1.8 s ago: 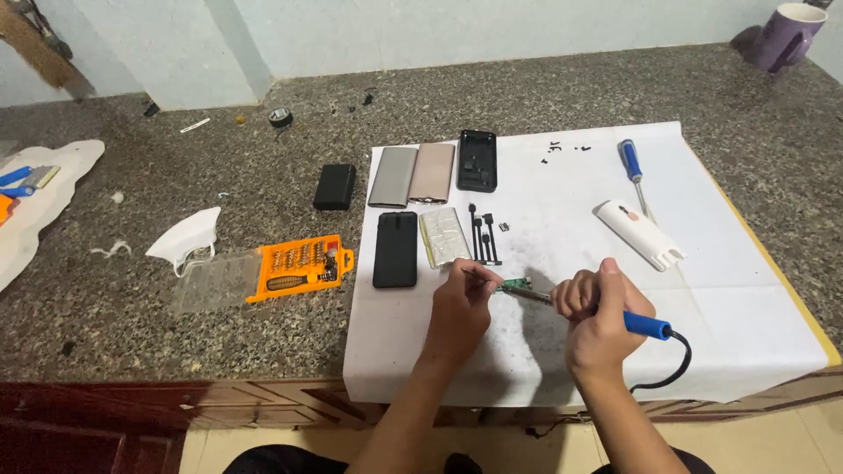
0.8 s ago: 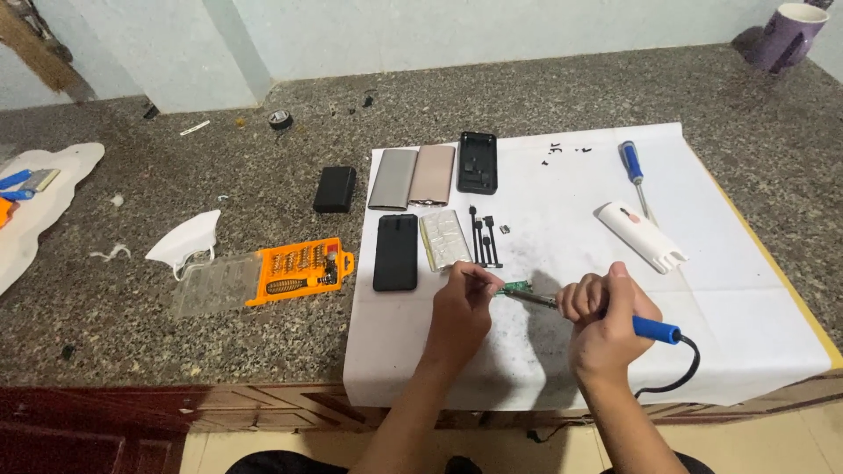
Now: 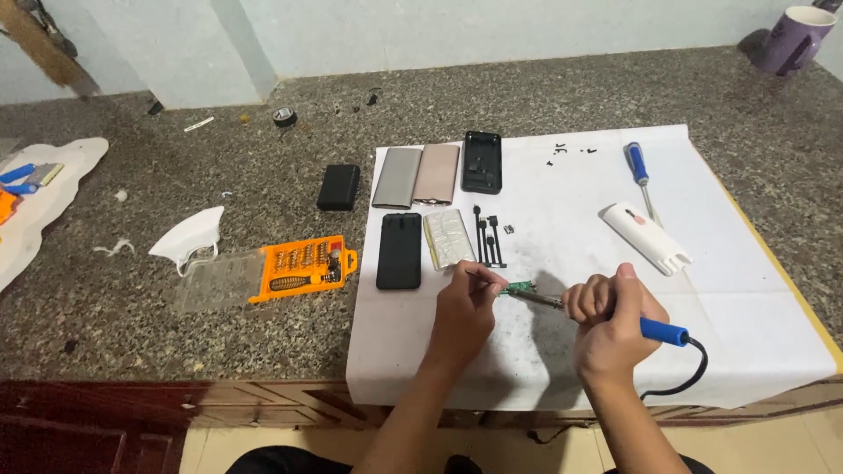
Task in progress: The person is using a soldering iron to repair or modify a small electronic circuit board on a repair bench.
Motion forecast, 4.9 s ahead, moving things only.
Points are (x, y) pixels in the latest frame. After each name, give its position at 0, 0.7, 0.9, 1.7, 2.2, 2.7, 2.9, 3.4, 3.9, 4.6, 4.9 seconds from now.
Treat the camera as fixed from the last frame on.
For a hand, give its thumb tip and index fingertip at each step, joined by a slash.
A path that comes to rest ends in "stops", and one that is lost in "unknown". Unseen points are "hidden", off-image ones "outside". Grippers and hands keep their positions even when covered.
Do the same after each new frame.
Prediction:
blue-handled soldering iron: (649, 329) (642, 333) (642, 333) (639, 335) (628, 340) (639, 332) (633, 336) (638, 324) (642, 324) stops
right hand: (622, 266)/(604, 319) (614, 269)/(595, 322) (613, 269)/(594, 322) (612, 270)/(592, 324) (600, 277)/(596, 330) (611, 271)/(604, 325) (603, 271)/(586, 326) (609, 262)/(595, 316) (613, 260)/(596, 315) (615, 265)/(598, 317) (614, 267)/(597, 318)

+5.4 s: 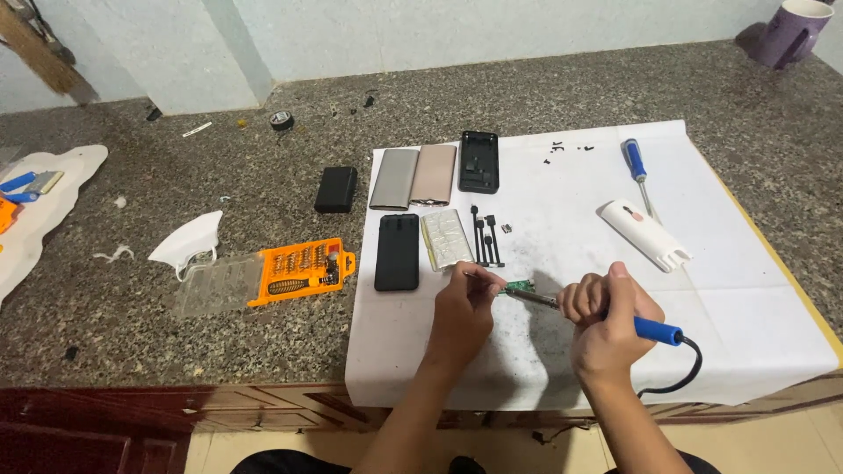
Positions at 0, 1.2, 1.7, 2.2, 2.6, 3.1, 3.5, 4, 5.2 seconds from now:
blue-handled soldering iron: (643, 327) (645, 327) (646, 326) (648, 328) (653, 324) (664, 298) (664, 300) (655, 294) (647, 307)
right hand: (613, 264)/(597, 317) (617, 265)/(599, 316) (615, 264)/(599, 317) (619, 264)/(601, 315) (626, 260)/(607, 312) (653, 244)/(621, 292) (661, 246)/(621, 290) (650, 241)/(614, 288) (621, 246)/(616, 303)

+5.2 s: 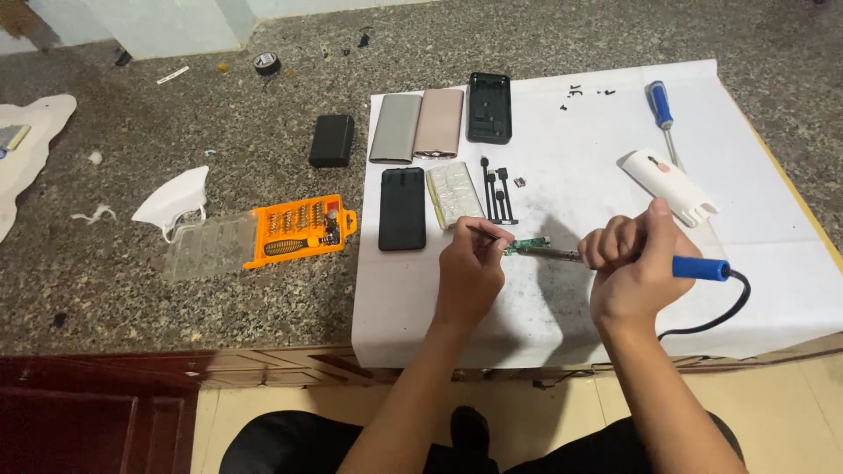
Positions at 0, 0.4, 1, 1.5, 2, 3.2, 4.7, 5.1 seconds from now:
blue-handled soldering iron: (682, 267) (691, 272) (691, 269) (694, 258) (696, 255) (664, 180) (614, 155) (609, 157)
right hand: (657, 200)/(646, 264) (668, 206)/(652, 266) (664, 203)/(649, 263) (666, 196)/(656, 255) (667, 194)/(658, 252) (615, 137)/(635, 196) (569, 123)/(575, 172) (564, 123)/(568, 171)

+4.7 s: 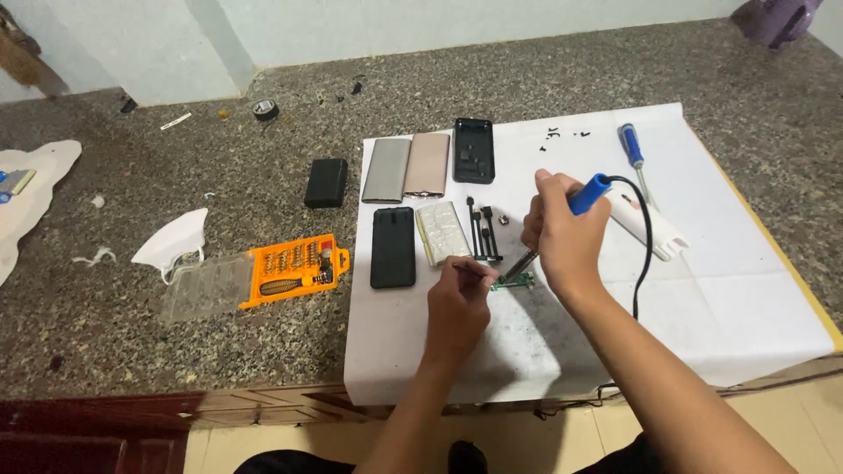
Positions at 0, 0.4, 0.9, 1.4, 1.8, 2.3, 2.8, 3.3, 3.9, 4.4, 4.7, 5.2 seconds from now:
blue-handled soldering iron: (581, 201) (577, 203) (582, 203) (581, 205) (586, 209) (591, 211) (592, 208) (593, 210) (597, 208) stops
right hand: (540, 172)/(548, 217) (536, 173)/(541, 216) (538, 174)/(541, 219) (538, 175)/(543, 219) (542, 176)/(550, 226) (550, 176)/(561, 225) (551, 176)/(562, 225) (554, 177)/(561, 226) (555, 175)/(564, 226) (556, 175)/(564, 223) (558, 177)/(568, 228) (561, 175)/(573, 228)

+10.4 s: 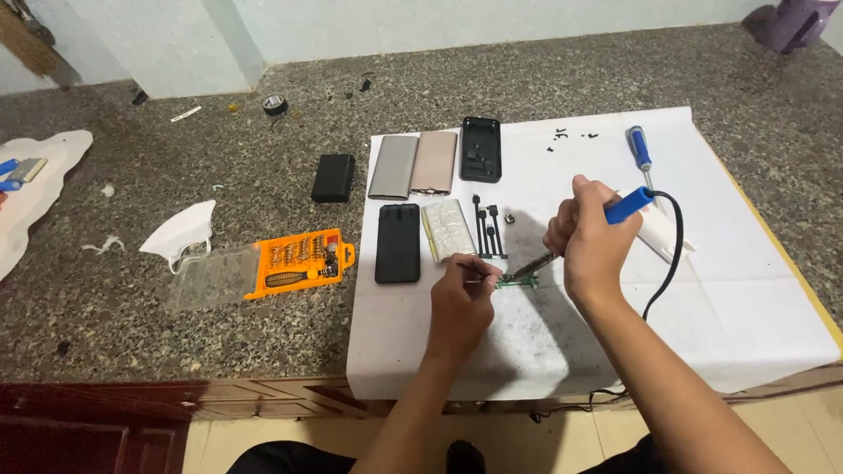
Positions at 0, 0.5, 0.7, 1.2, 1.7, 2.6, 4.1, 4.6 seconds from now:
blue-handled soldering iron: (615, 212) (620, 223) (628, 232) (649, 243) (659, 244) (655, 243) (598, 218) (571, 215)
right hand: (577, 176)/(583, 226) (580, 184)/(585, 236) (585, 189)/(591, 241) (613, 192)/(614, 245) (632, 197)/(618, 249) (625, 194)/(616, 246) (553, 182)/(565, 231) (531, 184)/(532, 229)

